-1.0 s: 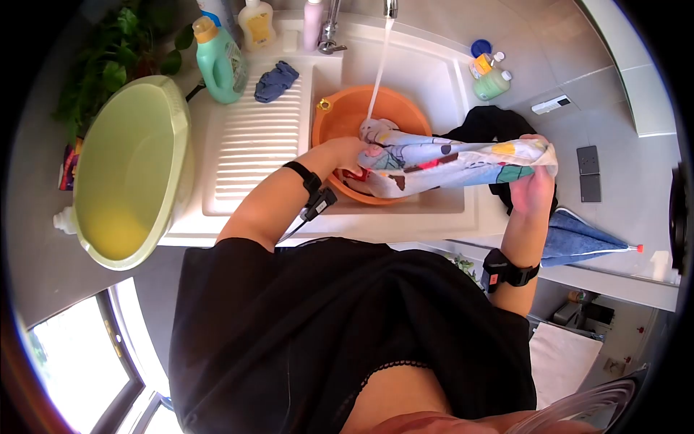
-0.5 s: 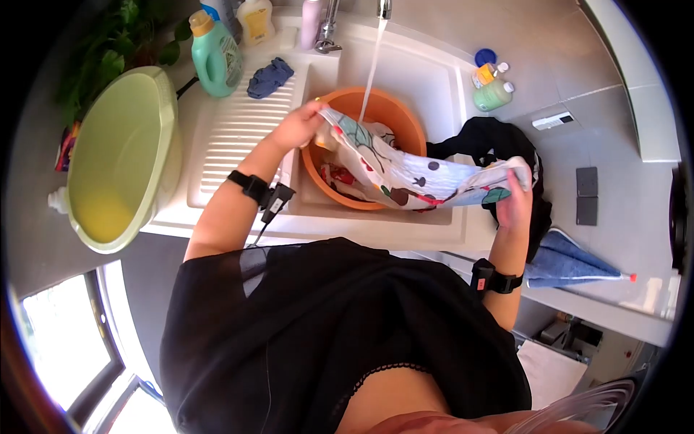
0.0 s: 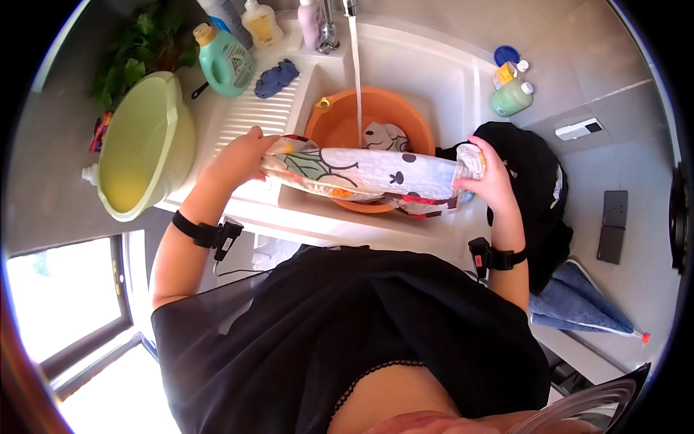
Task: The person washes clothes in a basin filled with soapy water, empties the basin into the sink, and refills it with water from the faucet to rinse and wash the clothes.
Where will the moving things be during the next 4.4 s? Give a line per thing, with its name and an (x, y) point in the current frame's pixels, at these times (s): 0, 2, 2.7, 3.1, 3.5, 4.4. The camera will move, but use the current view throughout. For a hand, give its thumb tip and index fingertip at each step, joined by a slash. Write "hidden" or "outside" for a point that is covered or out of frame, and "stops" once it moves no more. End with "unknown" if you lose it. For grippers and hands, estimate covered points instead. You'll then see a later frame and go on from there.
white cartoon-print cloth: (371, 177) hidden (359, 138) (357, 158) (361, 157) (374, 165)

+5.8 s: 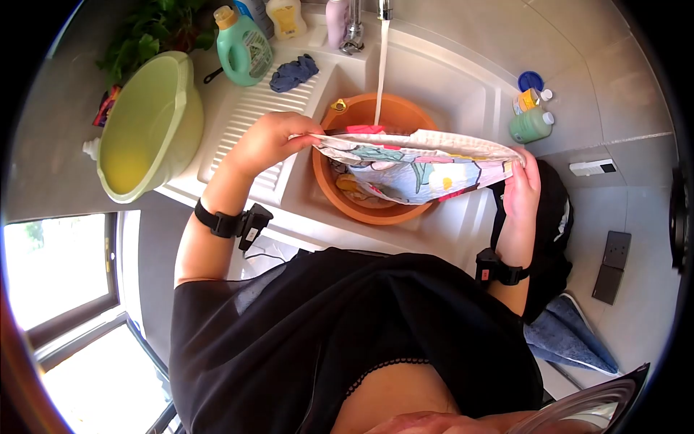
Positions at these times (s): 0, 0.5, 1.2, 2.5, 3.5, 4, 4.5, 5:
white cartoon-print cloth: (407, 166) (389, 171) (379, 140) (367, 160) (352, 152) (378, 145) (376, 153) (420, 102)
left hand: (313, 147)/(316, 130) (339, 171)/(336, 158) (351, 103)/(369, 103) (407, 149)/(403, 152) (379, 129)/(369, 124) (342, 110)/(366, 108) (367, 133)/(366, 116) (404, 173)/(403, 109)
right hand: (516, 161)/(510, 145) (454, 154)/(448, 148) (419, 116)/(401, 111) (419, 156)/(404, 153) (393, 118)/(372, 125) (424, 123)/(397, 121) (385, 132)/(382, 123) (459, 67)/(436, 54)

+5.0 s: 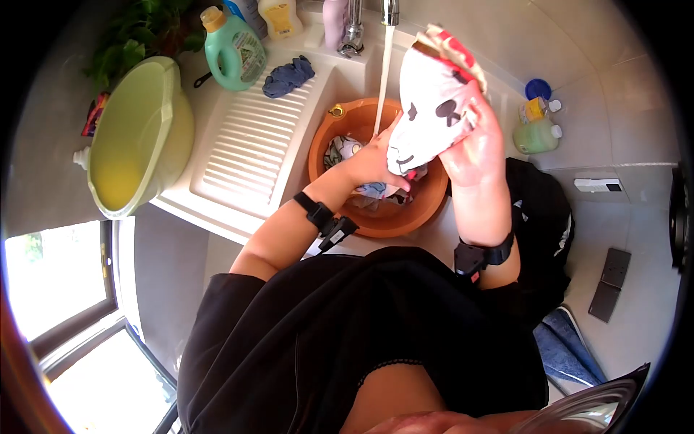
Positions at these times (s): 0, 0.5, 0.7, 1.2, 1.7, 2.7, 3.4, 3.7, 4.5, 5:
white cartoon-print cloth: (425, 117) (457, 118) (432, 125) (423, 130) (370, 182) (380, 172) (432, 154) (380, 181) (366, 182) (366, 182)
left hand: (404, 189)/(405, 120) (405, 109)/(404, 92) (426, 96)/(415, 71) (416, 96)/(422, 73) (361, 183)/(375, 151) (381, 173)/(409, 142) (486, 151)/(537, 88) (384, 182)/(407, 162) (341, 184)/(349, 173) (230, 194)/(231, 191)
right hand: (474, 87)/(448, 69) (582, 139)/(566, 104) (531, 144)/(517, 125) (509, 163)/(505, 142) (382, 212)/(395, 181) (420, 227)/(425, 209) (450, 262)/(455, 249) (445, 271)/(449, 259) (435, 266)/(435, 265) (432, 269)/(430, 270)

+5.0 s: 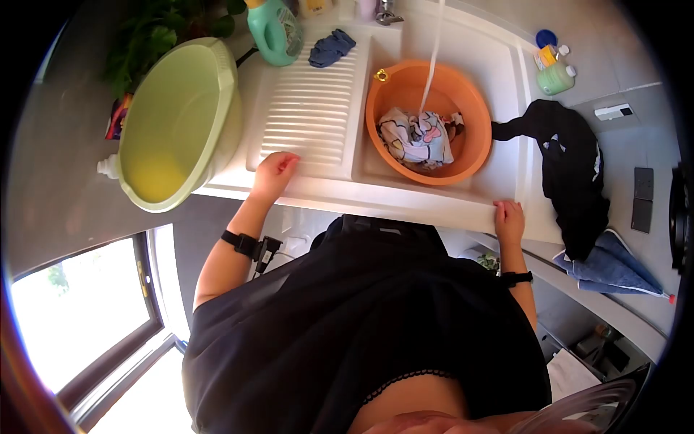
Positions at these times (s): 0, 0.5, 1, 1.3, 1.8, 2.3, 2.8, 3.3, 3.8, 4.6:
left hand: (297, 162)/(296, 159) (266, 166)/(266, 163) stops

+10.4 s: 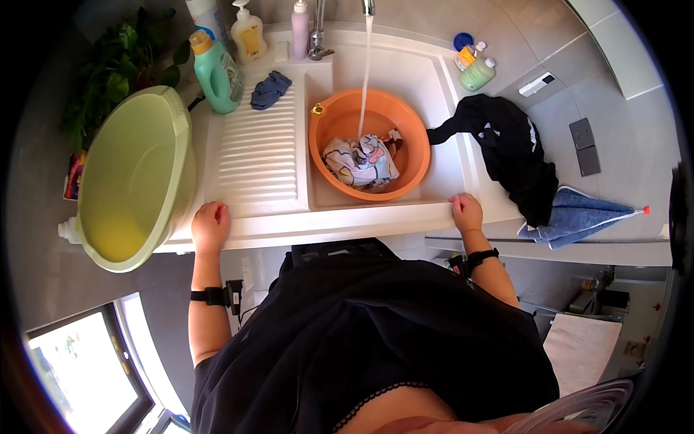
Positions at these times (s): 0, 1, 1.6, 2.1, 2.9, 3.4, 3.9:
left hand: (223, 207)/(222, 209) (223, 208)/(222, 209) (223, 208)/(222, 208) (233, 210)/(228, 209) (259, 209)/(255, 212) stops

